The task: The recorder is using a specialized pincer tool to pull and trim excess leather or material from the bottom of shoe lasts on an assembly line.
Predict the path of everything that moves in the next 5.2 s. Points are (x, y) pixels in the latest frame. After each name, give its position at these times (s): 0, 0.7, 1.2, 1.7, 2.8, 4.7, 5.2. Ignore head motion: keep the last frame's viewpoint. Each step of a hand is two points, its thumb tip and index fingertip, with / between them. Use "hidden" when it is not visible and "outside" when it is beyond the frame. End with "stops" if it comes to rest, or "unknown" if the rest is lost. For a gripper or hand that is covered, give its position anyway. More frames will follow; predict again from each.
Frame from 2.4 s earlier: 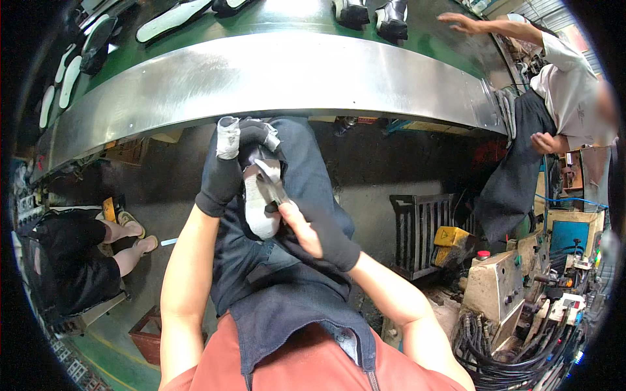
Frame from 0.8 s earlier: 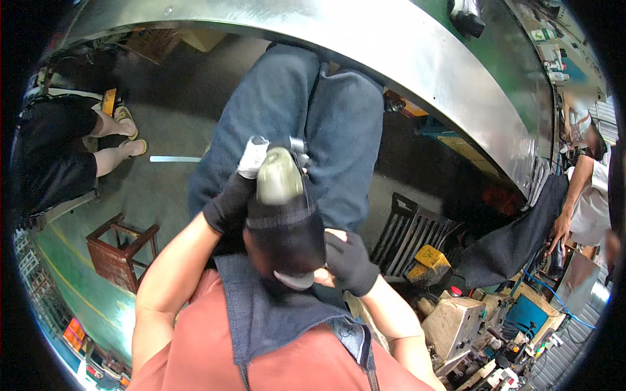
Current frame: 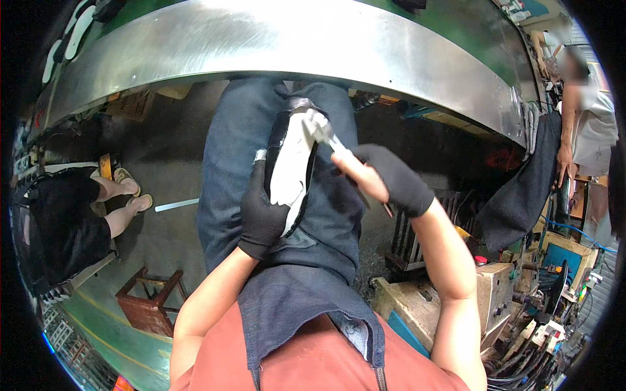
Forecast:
metal lasting pincers: (328, 137) (335, 172) (308, 184) (300, 219) (312, 187) (295, 199) (270, 258)
black shoe on last with white insole: (292, 164) (303, 158) (290, 167) (306, 153) (307, 150) (306, 153) (309, 155)
left hand: (295, 189)/(263, 156) (293, 148)/(280, 123) (258, 202)/(258, 181) (294, 220)/(273, 180) (295, 203)/(270, 161) (291, 162)/(297, 138) (285, 119)/(313, 130)
right hand: (335, 161)/(347, 173) (347, 176)/(354, 199) (322, 198)/(326, 204) (317, 233)/(321, 224) (328, 202)/(347, 193) (316, 244)/(328, 228) (303, 245)/(316, 235)

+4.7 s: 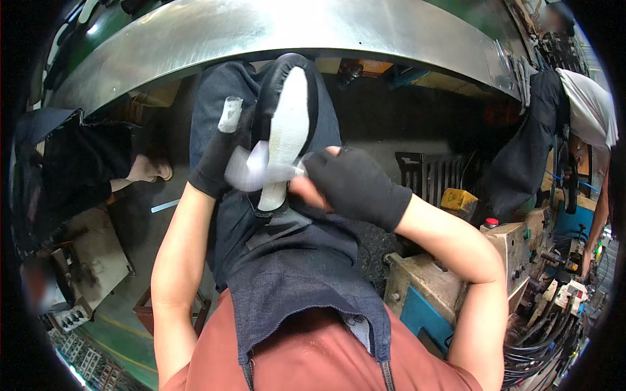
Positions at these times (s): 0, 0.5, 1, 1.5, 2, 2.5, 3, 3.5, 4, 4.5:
metal lasting pincers: (272, 172) (258, 237) (286, 157) (349, 192) (326, 129) (327, 125) (343, 149) (271, 138) (279, 137) (276, 145)
black shoe on last with white insole: (285, 129) (288, 130) (287, 131) (281, 122) outside stops
black shoe on last with white insole: hidden hidden hidden outside outside outside (218, 149) (258, 137) (264, 141) (271, 140)
left hand: (269, 140)/(271, 115) (254, 97)/(287, 104) (282, 149)/(273, 111) (289, 128)/(267, 91) outside outside (167, 107)/(171, 83) (201, 58)/(261, 75) (242, 59)/(273, 75) (254, 65)/(282, 83)
right hand: (301, 215)/(311, 197) (289, 219)/(303, 207) (324, 176)/(328, 169) (354, 200)/(332, 215) (332, 127)/(321, 139) (335, 127)/(320, 138) (352, 159)/(327, 188) (292, 155)/(279, 171) (289, 160)/(281, 167) (271, 173)/(270, 173)

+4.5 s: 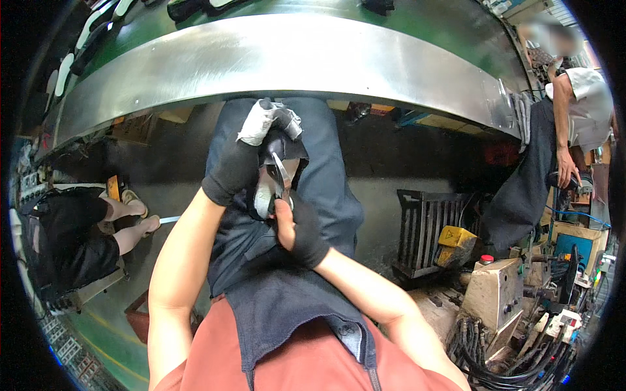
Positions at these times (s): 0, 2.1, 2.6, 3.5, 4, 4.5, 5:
metal lasting pincers: (283, 178) hidden (291, 200) (295, 153) (289, 174) (297, 181) (321, 216)
black shoe on last with white insole: (278, 171) (281, 240) (268, 164) (282, 175) (292, 171) (297, 166) (260, 195)
left hand: (270, 107)/(293, 125) (283, 251)/(278, 175) (230, 155)/(254, 146) (264, 145)/(282, 147) (287, 182)/(267, 151) (282, 193)/(273, 182) (208, 226)/(201, 168)
right hand: (276, 203)/(275, 203) (295, 287)/(277, 269) (287, 223)/(282, 230) (304, 165)/(322, 171) (298, 188)/(307, 187) (310, 204)/(331, 213) (325, 232)/(331, 241)

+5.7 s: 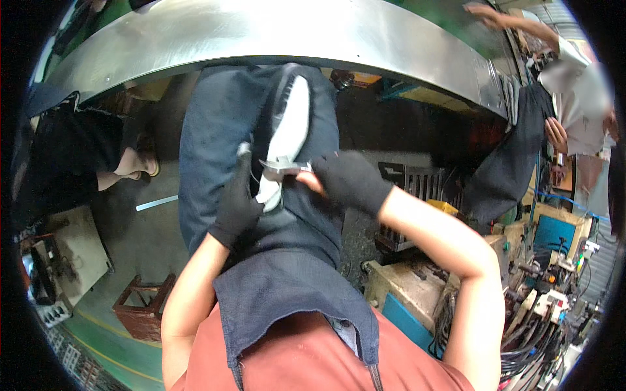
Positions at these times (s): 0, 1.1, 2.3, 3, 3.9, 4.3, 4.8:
metal lasting pincers: (289, 169) (247, 216) (258, 213) (261, 205) (320, 171) (326, 182) (311, 141)
black shoe on last with white insole: (283, 135) (274, 132) (281, 135) (282, 132) (278, 142) (304, 22) outside
left hand: (273, 190)/(246, 151) (237, 145)/(241, 120) (246, 137)/(257, 119) (255, 147)/(257, 120) (285, 177)/(249, 110) outside outside
right hand: (301, 181)/(322, 177) (271, 214)/(285, 197) (271, 252)/(293, 233) (281, 220)/(303, 205) (326, 191)/(323, 206) (327, 190)/(317, 209) (315, 144)/(308, 169)

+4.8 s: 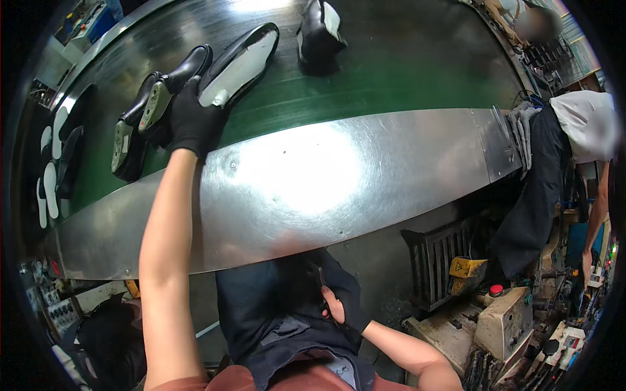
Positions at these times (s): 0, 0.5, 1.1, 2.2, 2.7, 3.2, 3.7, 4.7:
metal lasting pincers: (321, 282) (336, 289) (295, 343) hidden (278, 347) hidden hidden (289, 306)
black shoe on last with white insole: (238, 66) (235, 139) (271, 377) outside outside outside outside (279, 322)
left hand: (232, 97)/(208, 77) (222, 196)/(209, 170) (229, 336)/(267, 319) outside (246, 372)/(273, 359) outside/(283, 377) (252, 372)/(278, 347) (287, 324)/(254, 303)
right hand: (324, 287)/(323, 305) (337, 298)/(330, 301) (310, 359)/(296, 352) outside/(320, 387) (283, 367)/(282, 362) outside/(311, 385) outside/(312, 384) (299, 318)/(316, 304)

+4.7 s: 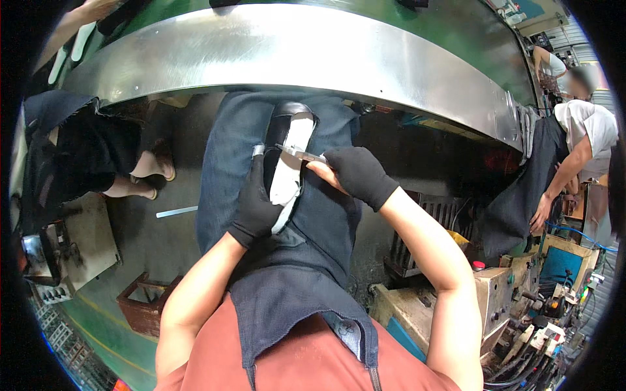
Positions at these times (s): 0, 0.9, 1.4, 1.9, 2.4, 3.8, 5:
metal lasting pincers: (303, 155) (313, 198) (307, 195) (296, 179) (340, 191) (278, 203) (259, 243)
left hand: (291, 184)/(263, 147) (268, 201)/(268, 199) (278, 206)/(269, 186) (289, 223)/(271, 187) (265, 169)/(254, 139) (257, 168)/(259, 144) (265, 149)/(276, 141)
right hand: (312, 169)/(330, 166) (322, 211)/(326, 225) (317, 211)/(327, 216) (306, 198)/(315, 208) (346, 217)/(344, 233) (290, 229)/(304, 223) (290, 244)/(307, 227)

